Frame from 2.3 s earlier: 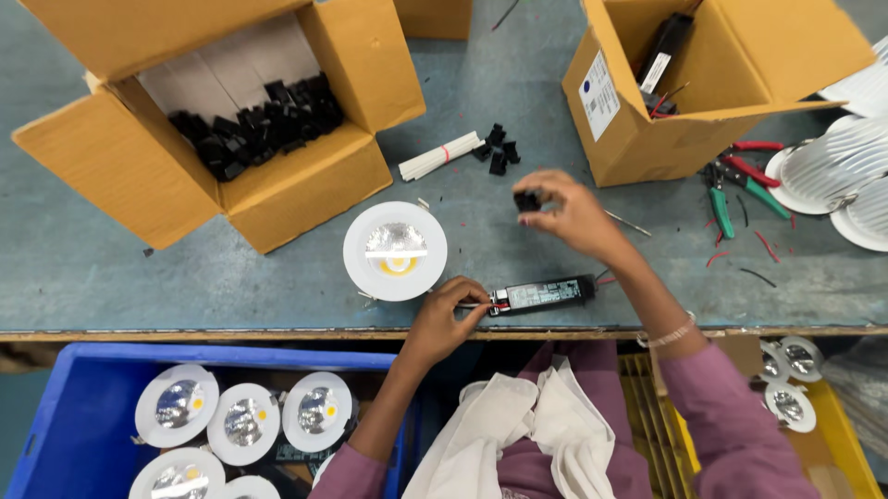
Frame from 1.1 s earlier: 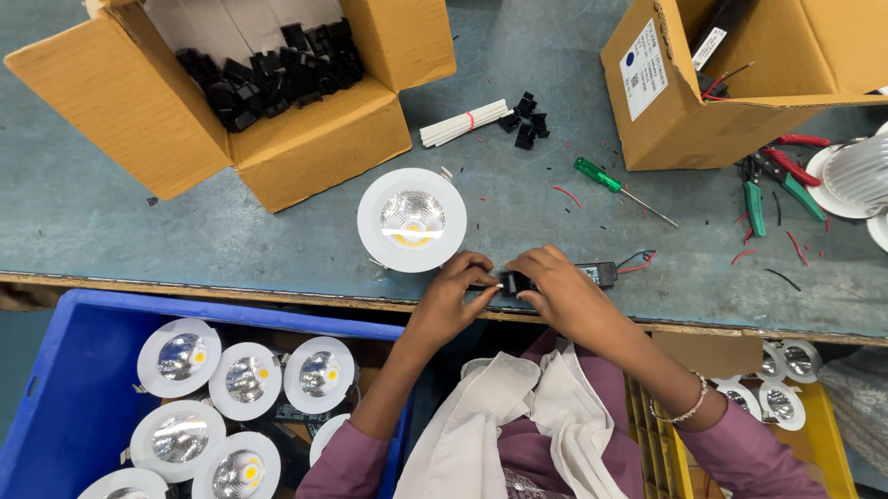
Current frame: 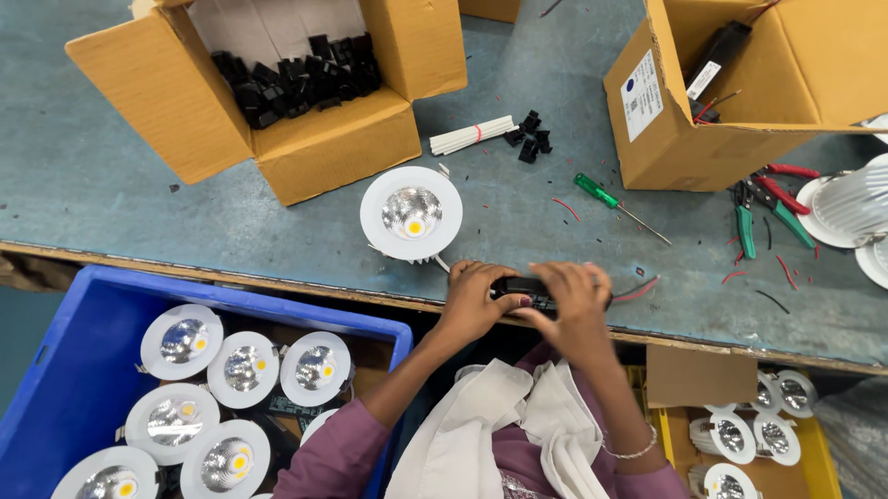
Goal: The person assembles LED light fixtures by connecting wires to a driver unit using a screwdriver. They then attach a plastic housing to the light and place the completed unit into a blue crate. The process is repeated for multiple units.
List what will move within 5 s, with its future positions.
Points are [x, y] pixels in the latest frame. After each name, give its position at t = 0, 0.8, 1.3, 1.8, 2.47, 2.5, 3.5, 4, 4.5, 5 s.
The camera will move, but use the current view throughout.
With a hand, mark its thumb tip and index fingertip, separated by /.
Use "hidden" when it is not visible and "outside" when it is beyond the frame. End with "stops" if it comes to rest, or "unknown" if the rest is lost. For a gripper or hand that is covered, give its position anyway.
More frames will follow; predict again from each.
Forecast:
white LED downlight: [411, 215] [411, 215] [419, 168] outside outside outside hidden hidden hidden hidden
black LED driver: [541, 294] [545, 285] [565, 235] [317, 321] outside outside hidden hidden hidden hidden
small black plastic terminal cap: [502, 287] [507, 278] [529, 230] hidden hidden hidden hidden hidden hidden hidden
white LED downlight: [875, 261] [875, 261] [875, 261] [875, 261] [875, 261] [875, 261] [875, 261] [875, 261] outside [543, 262]
left hand: [526, 302]/[514, 279] [483, 280]/[424, 252] [455, 180]/[408, 154] outside outside outside [278, 407]/[268, 401] [451, 326]/[451, 312] [465, 308]/[467, 300] [510, 255]/[514, 205]
right hand: [522, 312]/[536, 269] [549, 300]/[569, 267] [580, 267]/[593, 243] [363, 334]/[352, 331] [314, 406]/[294, 395] [315, 406]/[292, 395] [420, 348]/[407, 340] [865, 218]/outside [865, 221]/outside [554, 309]/[585, 224]

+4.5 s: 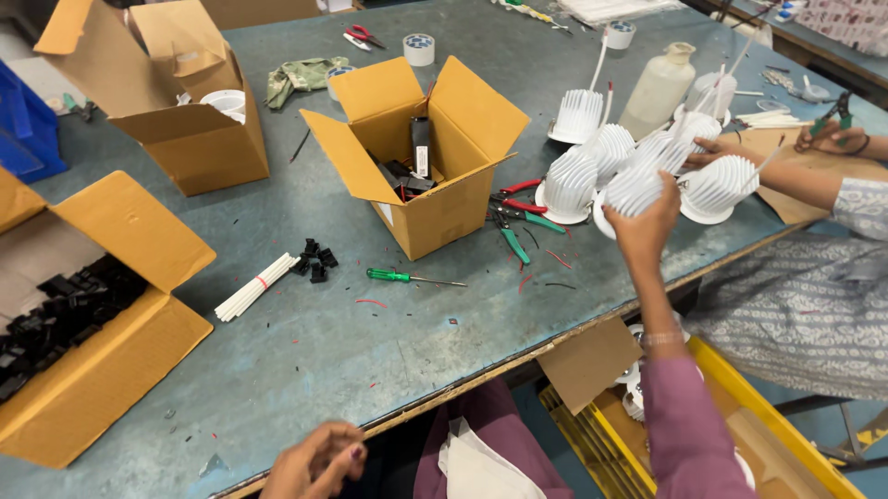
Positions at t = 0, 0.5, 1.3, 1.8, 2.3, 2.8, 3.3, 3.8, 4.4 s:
white LED downlight: [634, 195] [375, 377] [252, 368] [265, 352] [252, 350] [290, 327] [283, 326] stops
left hand: [357, 451]/[359, 438] [340, 390]/[337, 334] [244, 381]/[270, 311] [254, 324]/[221, 268] [378, 356]/[376, 354] [373, 356]/[372, 358] [364, 351]/[368, 350] [365, 350]/[365, 350] [365, 341]/[366, 337]
right hand: [601, 200]/[666, 161] [400, 419]/[396, 321] [382, 348]/[379, 345] [392, 350]/[390, 350] [389, 351]/[388, 349] [395, 348]/[390, 345] [377, 341]/[374, 343] [397, 351]/[395, 353] [437, 168]/[419, 164]

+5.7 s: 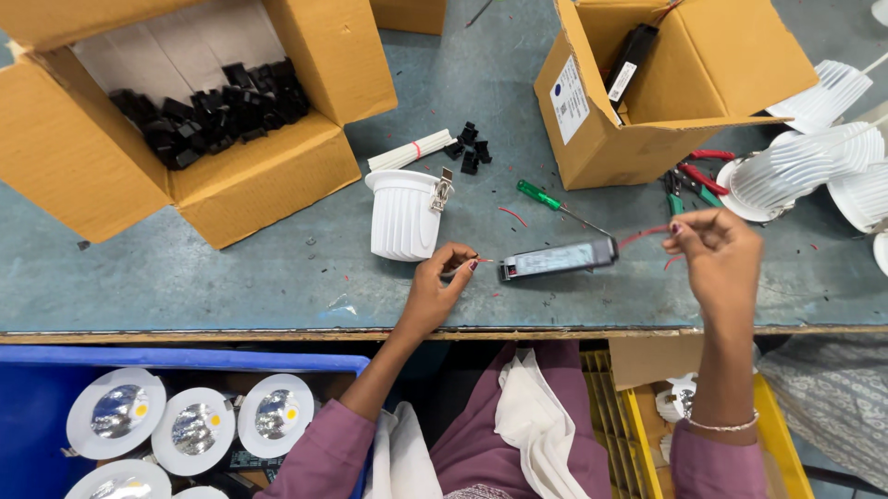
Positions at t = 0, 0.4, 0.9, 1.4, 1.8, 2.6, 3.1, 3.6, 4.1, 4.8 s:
white LED downlight: [405, 215] [405, 215] [405, 215] [431, 229] [418, 227] stops
black LED driver: [558, 258] [550, 271] [513, 291] stops
green-handled screwdriver: [562, 209] [562, 209] [550, 203] [553, 185] [609, 281] [584, 285] [583, 284] [582, 285] [592, 286] [591, 291]
left hand: [472, 264]/[473, 260] [478, 273]/[477, 265] [475, 285]/[473, 277] [475, 298]/[472, 289] [479, 298]/[474, 289] stops
right hand: [678, 224]/[677, 219] [555, 292]/[558, 258] [541, 203]/[543, 179] [549, 189]/[550, 170] [627, 251]/[606, 292] [592, 260]/[582, 296] [589, 259]/[580, 295] [589, 260]/[582, 298] [602, 261]/[591, 295] [600, 269]/[590, 302]

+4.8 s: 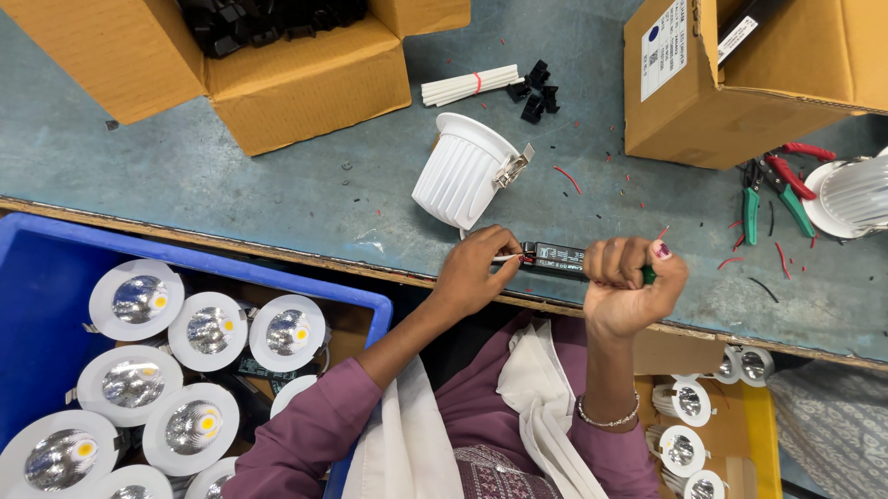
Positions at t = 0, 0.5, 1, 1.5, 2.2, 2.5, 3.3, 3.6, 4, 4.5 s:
white LED downlight: [466, 172] [466, 172] [466, 172] [466, 172] [448, 164] [451, 165] [452, 166] [465, 170] stops
green-handled screwdriver: [642, 273] [610, 259] [605, 260] [604, 261] [613, 260] [614, 261] [613, 259] [615, 259] [613, 259] [651, 218]
right hand: [664, 251]/[641, 285] [640, 233]/[621, 273] [629, 230]/[615, 271] [622, 230]/[611, 271] [622, 229]/[611, 270] [626, 230]/[613, 271] [621, 232]/[610, 270] [622, 232]/[612, 270] [628, 225]/[617, 264] [594, 193]/[608, 199]

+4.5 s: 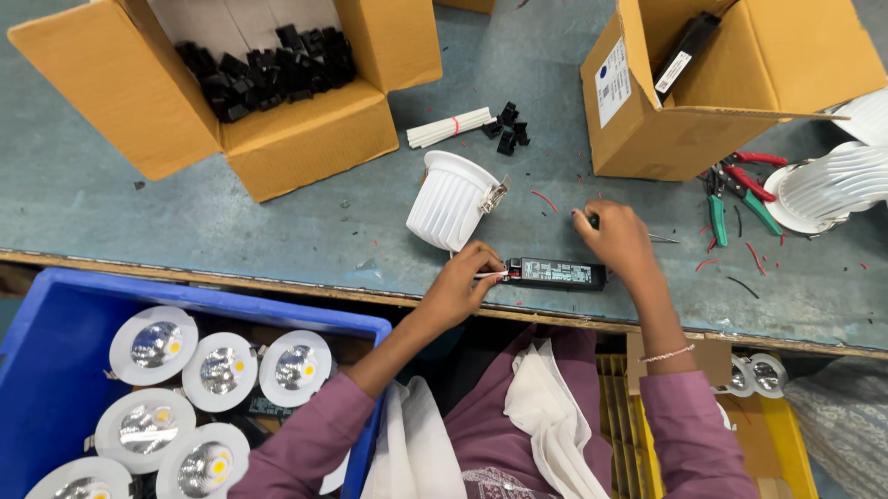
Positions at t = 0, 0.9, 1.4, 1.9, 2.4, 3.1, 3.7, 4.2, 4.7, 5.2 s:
black LED driver: [556, 273] [556, 273] [556, 273] [556, 273] [556, 273] [583, 272] [596, 287] [587, 285] [566, 282] [516, 275]
small black plastic terminal cap: [508, 143] [529, 201] [526, 206] [526, 210] [527, 215] [510, 275] [498, 280] [491, 277] [491, 276] [464, 268]
left hand: [498, 278]/[498, 270] [500, 282]/[497, 275] [501, 280]/[498, 274] [503, 280]/[501, 272] [503, 279]/[500, 272] [496, 278]/[494, 271] [484, 284]/[486, 277] [481, 280]/[481, 273] [469, 272]/[469, 247] [463, 271]/[462, 251]
right hand: [573, 213]/[587, 219] [531, 205]/[520, 194] [545, 210]/[516, 208] [520, 167]/[539, 157] [525, 230]/[522, 206] [513, 291]/[507, 266] [504, 291]/[498, 272] [498, 286]/[493, 270] [496, 289]/[494, 270] [497, 292]/[521, 260]

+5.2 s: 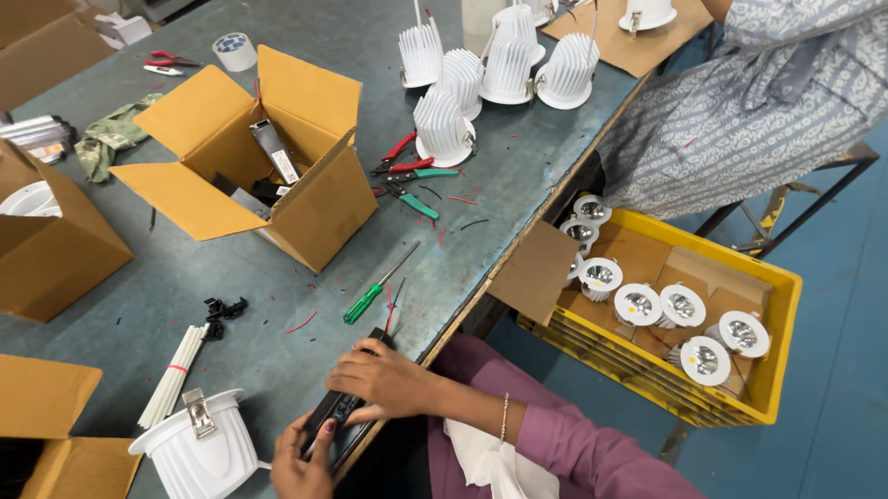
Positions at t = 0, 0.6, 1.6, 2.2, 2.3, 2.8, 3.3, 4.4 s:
white LED downlight: [198, 448] [198, 448] [195, 405] hidden hidden outside outside hidden
black LED driver: [344, 395] [343, 377] [348, 318] outside outside outside hidden hidden
small black plastic terminal cap: [314, 434] [317, 410] [325, 349] outside hidden hidden hidden hidden
left hand: [330, 425]/[313, 413] [345, 400]/[317, 385] [237, 397]/[141, 398] unknown
right hand: [344, 425]/[331, 386] [349, 401]/[333, 364] [349, 351]/[341, 325] outside outside outside outside outside

